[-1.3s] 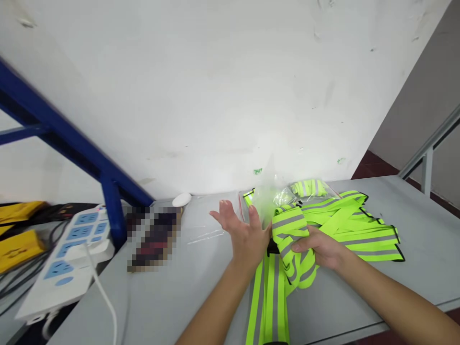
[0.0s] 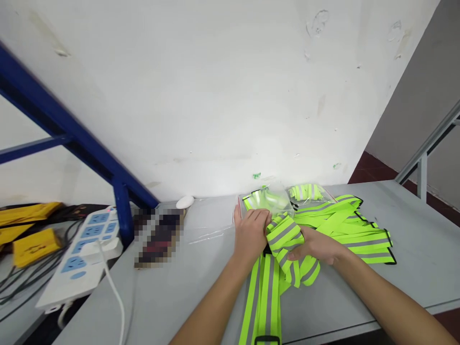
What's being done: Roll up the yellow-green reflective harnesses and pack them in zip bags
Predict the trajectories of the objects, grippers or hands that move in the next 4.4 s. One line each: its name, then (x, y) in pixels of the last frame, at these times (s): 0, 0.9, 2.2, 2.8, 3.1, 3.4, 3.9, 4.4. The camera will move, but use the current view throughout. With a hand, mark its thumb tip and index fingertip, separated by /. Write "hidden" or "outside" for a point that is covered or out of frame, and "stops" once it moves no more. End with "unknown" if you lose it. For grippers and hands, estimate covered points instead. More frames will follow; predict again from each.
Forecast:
rolled yellow-green reflective harness: (289, 245) (293, 235) (286, 224) (286, 220) (284, 231) (275, 224) (274, 218) (286, 214)
clear plastic zip bag: (266, 199) (264, 194) (269, 210) (263, 191) (259, 197) (246, 193) (250, 190) (274, 198)
left hand: (265, 219)/(272, 220) (273, 230)/(282, 229) (290, 231)/(288, 215) (288, 220)/(285, 211) (284, 215)/(281, 212) (268, 208)/(265, 208) (273, 213)/(267, 210) (268, 208)/(283, 207)
right hand: (288, 261)/(277, 240) (287, 240)/(282, 218) (283, 240)/(283, 220) (282, 237)/(280, 225) (280, 230)/(281, 214) (272, 241)/(287, 202) (276, 236)/(278, 223) (290, 223)/(291, 205)

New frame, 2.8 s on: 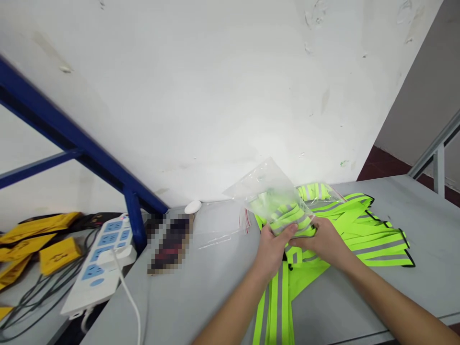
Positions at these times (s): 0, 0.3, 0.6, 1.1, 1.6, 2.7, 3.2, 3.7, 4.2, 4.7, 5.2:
rolled yellow-green reflective harness: (293, 222) (292, 233) (282, 227) (281, 221) (293, 216) (291, 216) (289, 218) (286, 217) (286, 217) (290, 216) (291, 210)
clear plastic zip bag: (269, 194) (265, 199) (251, 196) (255, 192) (280, 200) (286, 208) (290, 218) (287, 219) (288, 219) (293, 219) (291, 208)
left hand: (296, 223)/(293, 213) (291, 217)/(288, 213) (274, 211)/(271, 210) (280, 215)/(274, 212) (275, 212)/(289, 209) (291, 221)/(293, 217) (307, 235)/(307, 227) (287, 235)/(291, 214) (284, 235)/(283, 233) (278, 226)/(277, 228) (280, 198)/(285, 200)
right hand: (290, 241)/(287, 228) (288, 232)/(288, 216) (280, 245)/(294, 204) (284, 239)/(285, 225) (298, 225)/(298, 206) (299, 244)/(300, 199) (307, 214)/(312, 217) (292, 238)/(296, 235) (306, 233)/(307, 228) (310, 219)/(315, 223) (296, 211)/(294, 210)

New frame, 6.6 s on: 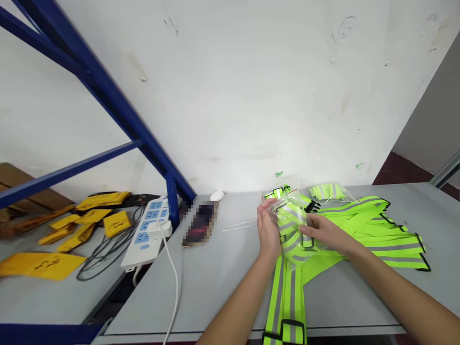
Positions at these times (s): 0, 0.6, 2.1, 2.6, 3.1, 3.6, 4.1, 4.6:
rolled yellow-green reflective harness: (295, 233) (299, 215) (307, 237) (307, 237) (307, 244) (310, 248) (305, 248) (302, 247)
clear plastic zip bag: (295, 227) (300, 213) (306, 233) (307, 234) (306, 240) (310, 245) (305, 244) (302, 244)
left hand: (260, 205)/(275, 201) (302, 214)/(303, 207) (298, 208)/(289, 205) (284, 211)/(285, 213) (287, 216)/(287, 222) (299, 218)/(306, 216) (286, 213)/(301, 216) (282, 212)/(288, 220)
right hand: (299, 226)/(298, 225) (303, 219)/(301, 205) (319, 201)/(318, 205) (316, 200)/(315, 206) (312, 204)/(309, 210) (305, 211)/(306, 215) (314, 209)/(315, 215) (312, 209)/(315, 215)

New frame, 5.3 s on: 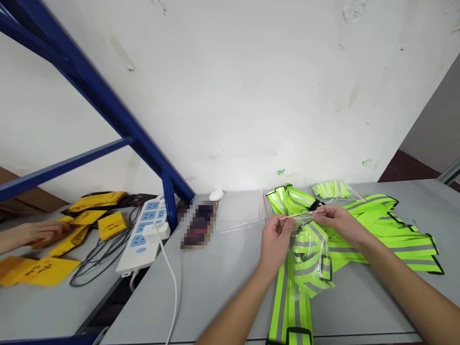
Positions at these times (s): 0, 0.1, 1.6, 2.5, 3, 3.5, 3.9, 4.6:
rolled yellow-green reflective harness: (311, 257) (312, 257) (307, 247) (314, 223) (313, 223) (312, 224) (315, 226) (316, 228)
clear plastic zip bag: (311, 252) (312, 252) (306, 243) (314, 220) (313, 220) (312, 221) (315, 223) (316, 225)
left hand: (293, 216)/(292, 223) (297, 218)/(296, 217) (294, 216)/(293, 218) (303, 210)/(300, 207) (300, 210)/(299, 208) (300, 212)/(299, 210) (310, 217)/(309, 210) (311, 218)/(313, 216)
right hand: (312, 216)/(313, 221) (311, 216)/(313, 221) (320, 209)/(319, 213) (332, 207)/(332, 209) (328, 208)/(326, 206) (326, 210)/(325, 207) (324, 214)/(323, 210) (324, 217)/(324, 216)

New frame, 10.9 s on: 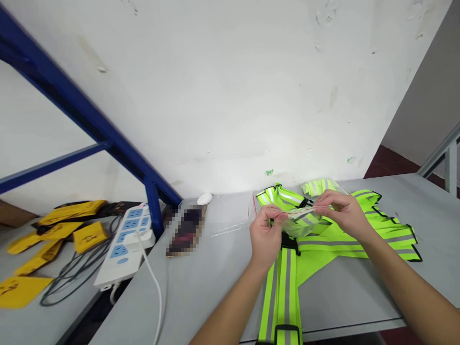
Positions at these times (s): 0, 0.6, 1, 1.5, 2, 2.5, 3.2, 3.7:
rolled yellow-green reflective harness: (301, 222) (300, 226) (303, 225) (325, 185) (314, 185) (312, 184) (320, 181) (314, 183)
clear plastic zip bag: (301, 219) (300, 223) (303, 222) (327, 185) (315, 185) (313, 184) (320, 181) (316, 182)
left hand: (284, 210)/(284, 217) (290, 215)/(290, 216) (289, 215)/(290, 218) (312, 233)/(306, 207) (320, 246)/(314, 226) (320, 239)/(316, 220) (324, 193)/(311, 177) (287, 213)/(288, 200)
right hand: (316, 209)/(317, 211) (316, 210)/(316, 211) (311, 217)/(308, 211) (342, 180)/(339, 178) (319, 191)/(324, 170) (313, 190)/(311, 176) (326, 191)/(326, 175) (325, 208)/(321, 185)

